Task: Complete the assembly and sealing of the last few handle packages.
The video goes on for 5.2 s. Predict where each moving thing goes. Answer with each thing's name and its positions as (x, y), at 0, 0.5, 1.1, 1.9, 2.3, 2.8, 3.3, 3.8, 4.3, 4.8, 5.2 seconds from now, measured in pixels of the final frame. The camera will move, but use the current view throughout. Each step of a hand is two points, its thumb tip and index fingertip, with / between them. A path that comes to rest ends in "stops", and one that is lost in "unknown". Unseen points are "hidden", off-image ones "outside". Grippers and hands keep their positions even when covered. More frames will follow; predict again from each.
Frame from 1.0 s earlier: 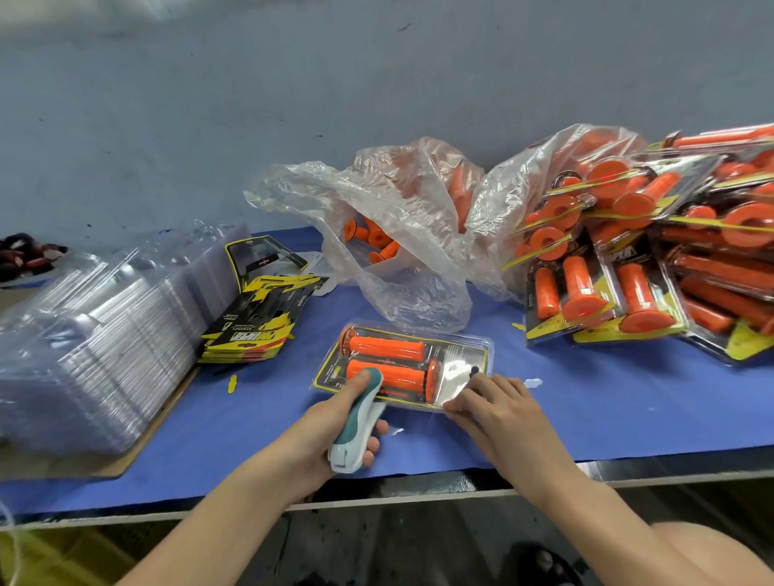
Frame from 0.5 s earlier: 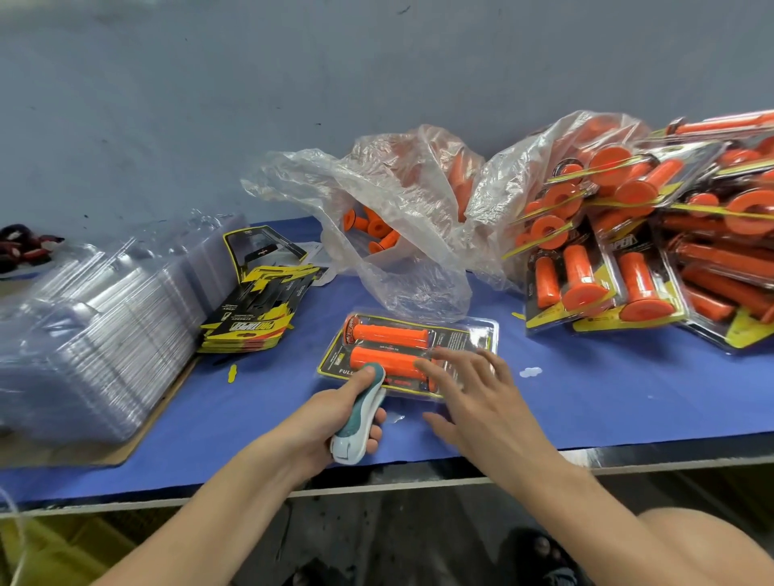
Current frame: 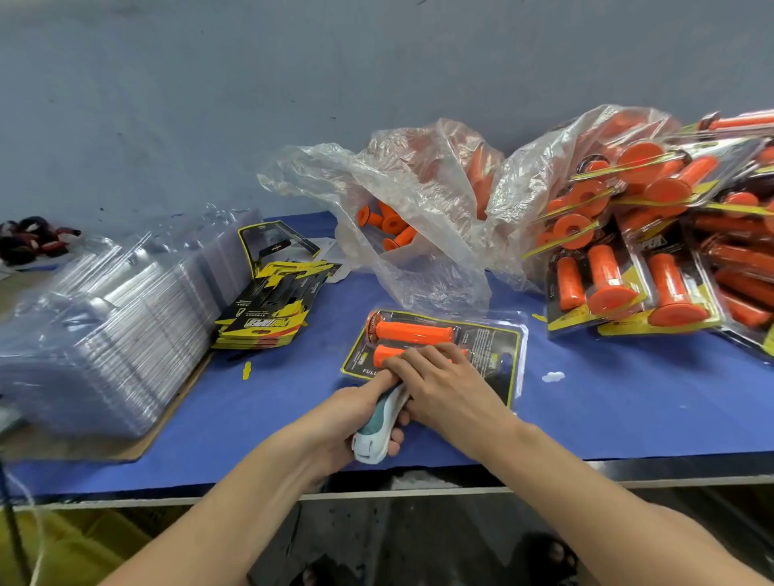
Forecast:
teal and white stapler: (380, 423) (283, 397) (338, 354) (316, 380) (331, 355) (379, 403) (394, 403) (391, 409) (304, 368) (274, 379) (274, 379)
blister pack of orange handle grips: (435, 355) (435, 380) (453, 376) (484, 364) (481, 360) (482, 362) (478, 363) (478, 362) (482, 355) (434, 293) (463, 338)
left hand: (405, 366)/(413, 406) (292, 354)/(321, 381) (346, 352)/(318, 340) (429, 369)/(438, 390) (346, 358)/(320, 362) (401, 354)/(418, 392) (417, 352)/(426, 388) (419, 356)/(427, 396) (320, 375)/(287, 361) (378, 304)/(394, 315) (405, 334)/(417, 353)
right hand: (410, 400)/(396, 365) (522, 392)/(475, 397) (384, 442)/(396, 398) (463, 402)/(440, 383) (464, 405)/(433, 373) (455, 397)/(432, 372) (441, 389)/(428, 357) (429, 383)/(422, 363) (444, 370)/(428, 362) (461, 219)/(461, 231) (513, 256)/(503, 268)

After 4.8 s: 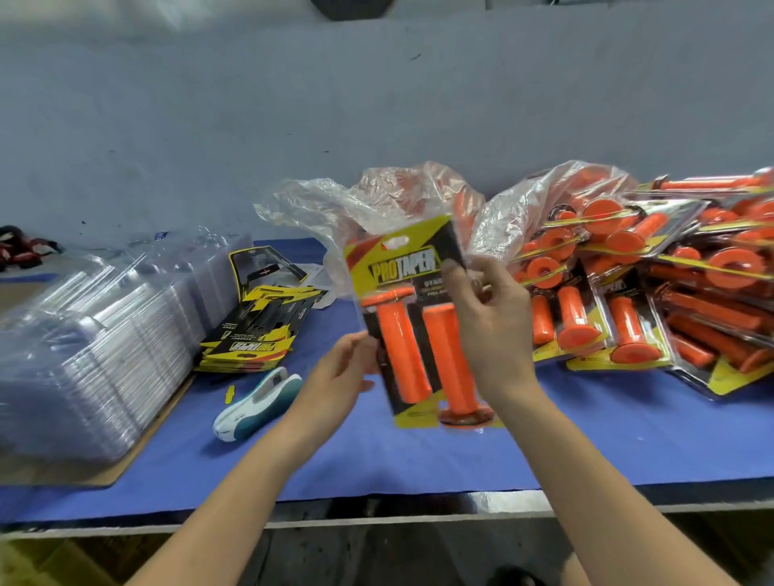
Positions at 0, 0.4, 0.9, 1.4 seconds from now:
blister pack of orange handle grips: (421, 326) (447, 370) (507, 346) (645, 183)
left hand: (369, 334)/(382, 344) (393, 364)/(403, 382) (448, 373)/(455, 374) (609, 177)/(603, 187)
right hand: (448, 262)/(448, 272) (493, 295)/(483, 306) (571, 280)/(546, 300) (688, 298)/(669, 284)

